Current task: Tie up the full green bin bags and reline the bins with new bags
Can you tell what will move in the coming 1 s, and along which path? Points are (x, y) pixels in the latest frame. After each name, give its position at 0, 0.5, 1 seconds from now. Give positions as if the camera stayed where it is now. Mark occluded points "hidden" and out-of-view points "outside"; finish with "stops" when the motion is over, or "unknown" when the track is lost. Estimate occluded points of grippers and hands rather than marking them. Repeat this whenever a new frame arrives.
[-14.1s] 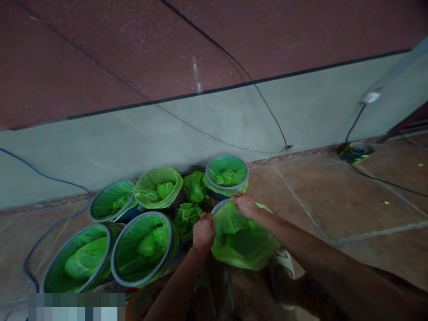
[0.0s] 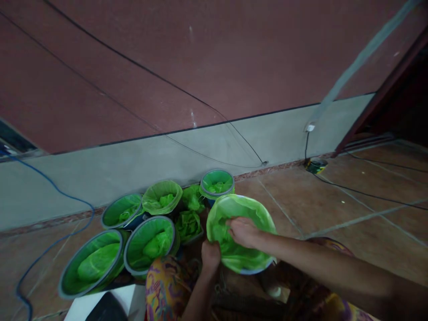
green bin bag: (241, 232) (233, 224) (227, 218)
round grey-blue plastic bin: (242, 237) (234, 228) (227, 221)

